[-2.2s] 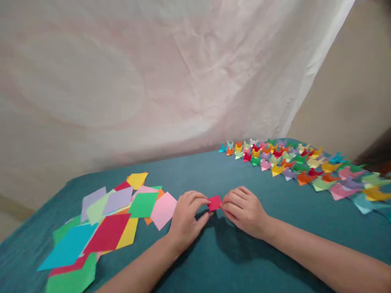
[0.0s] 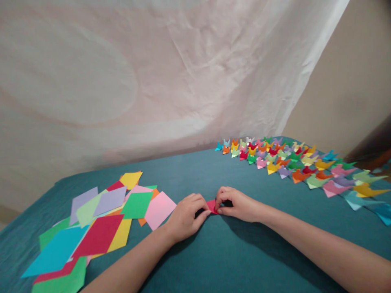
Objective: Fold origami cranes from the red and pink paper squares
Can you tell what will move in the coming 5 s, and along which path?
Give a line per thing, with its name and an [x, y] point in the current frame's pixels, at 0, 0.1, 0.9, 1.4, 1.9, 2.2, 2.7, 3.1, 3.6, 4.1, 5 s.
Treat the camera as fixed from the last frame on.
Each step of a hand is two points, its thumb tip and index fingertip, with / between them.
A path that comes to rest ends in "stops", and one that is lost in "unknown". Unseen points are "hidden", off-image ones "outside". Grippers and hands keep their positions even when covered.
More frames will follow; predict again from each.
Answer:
left hand: [210, 212]/[210, 214] [210, 212]/[210, 214] [210, 210]/[211, 214] [210, 208]/[211, 213] [209, 207]/[209, 211] [209, 207]/[210, 209] [222, 236]/[220, 212] [225, 244]/[218, 212] [225, 243]/[218, 212] [224, 242]/[218, 211] [213, 211]/[217, 210]
right hand: [219, 211]/[218, 211] [218, 212]/[218, 212] [222, 211]/[219, 214] [218, 215]/[220, 214] [217, 208]/[220, 211] [216, 209]/[220, 210] [217, 209]/[220, 209] [218, 208]/[220, 210] [235, 220]/[217, 214] [235, 214]/[218, 213] [223, 207]/[221, 209]

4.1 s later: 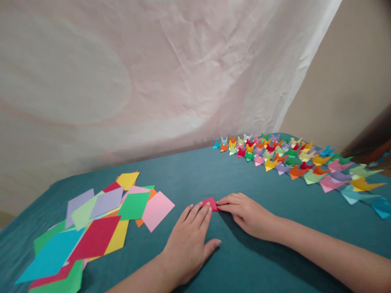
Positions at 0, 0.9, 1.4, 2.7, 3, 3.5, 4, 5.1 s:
left hand: [222, 242]/[216, 210] [210, 210]/[214, 209] [212, 208]/[214, 211] [211, 208]/[212, 211] stops
right hand: [232, 212]/[215, 212] [220, 206]/[219, 208] [219, 207]/[219, 208] [219, 208]/[218, 209] [219, 209]/[217, 208] [226, 217]/[213, 213] stops

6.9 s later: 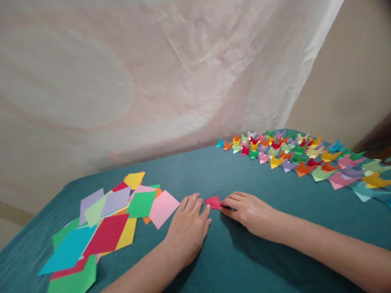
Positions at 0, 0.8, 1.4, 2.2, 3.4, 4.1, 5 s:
left hand: [210, 220]/[212, 209] [218, 225]/[219, 210] [220, 225]/[220, 210] [218, 226]/[218, 209] [215, 224]/[222, 207] [216, 224]/[222, 209] [218, 228]/[223, 210]
right hand: [228, 216]/[220, 213] [228, 215]/[223, 213] [230, 200]/[217, 204] [219, 198]/[216, 196] [225, 204]/[220, 208] [223, 203]/[223, 206] [223, 201]/[226, 205]

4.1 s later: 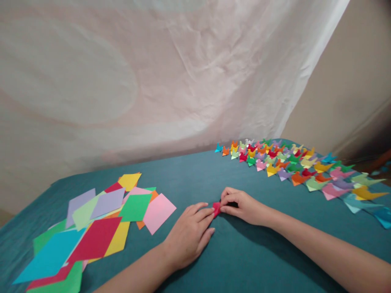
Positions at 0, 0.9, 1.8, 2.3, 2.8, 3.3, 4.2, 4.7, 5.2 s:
left hand: [214, 231]/[220, 216] [216, 235]/[221, 216] [213, 230]/[221, 214] [203, 225]/[222, 217] [208, 228]/[220, 218] stops
right hand: [221, 209]/[222, 213] [221, 207]/[224, 212] [220, 206]/[223, 209] [220, 205]/[223, 209] [221, 206]/[223, 210] [221, 206]/[222, 209] [221, 206]/[221, 205] [233, 220]/[217, 212] [234, 216]/[221, 212]

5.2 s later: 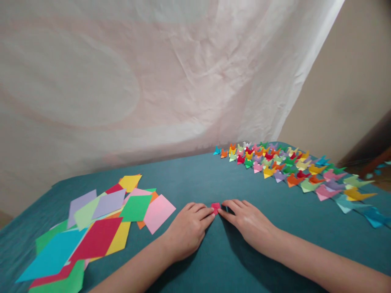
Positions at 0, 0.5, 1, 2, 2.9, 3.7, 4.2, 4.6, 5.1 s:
left hand: [209, 226]/[219, 218] [209, 225]/[219, 217] [211, 226]/[218, 220] [220, 232]/[221, 216] [213, 233]/[218, 222] [211, 235]/[212, 236] stops
right hand: [231, 216]/[219, 212] [230, 213]/[216, 208] [227, 215]/[215, 210] [225, 216]/[219, 212] [225, 216]/[216, 211] [224, 219]/[210, 210] [223, 215]/[212, 206] [224, 216]/[215, 207] [227, 218]/[215, 211]

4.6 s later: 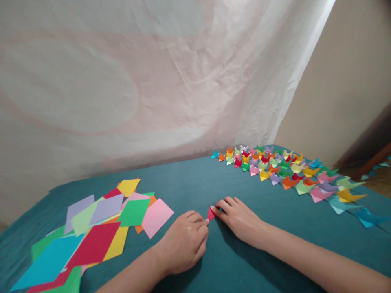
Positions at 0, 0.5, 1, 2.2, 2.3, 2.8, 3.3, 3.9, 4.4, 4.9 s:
left hand: [208, 237]/[207, 241] [209, 239]/[207, 240] [209, 239]/[210, 238] [214, 210]/[214, 205] [215, 209]/[215, 207] [216, 208]/[214, 213] [214, 206]/[215, 212] [213, 206]/[215, 211] [211, 202]/[213, 205] [214, 207]/[215, 209]
right hand: [221, 219]/[212, 210] [224, 221]/[212, 214] [223, 219]/[216, 214] [218, 214]/[217, 215] [218, 212]/[218, 216] [219, 210]/[218, 217] [220, 204]/[219, 207] [220, 212]/[217, 213] [218, 208]/[218, 215] [218, 208]/[219, 215]

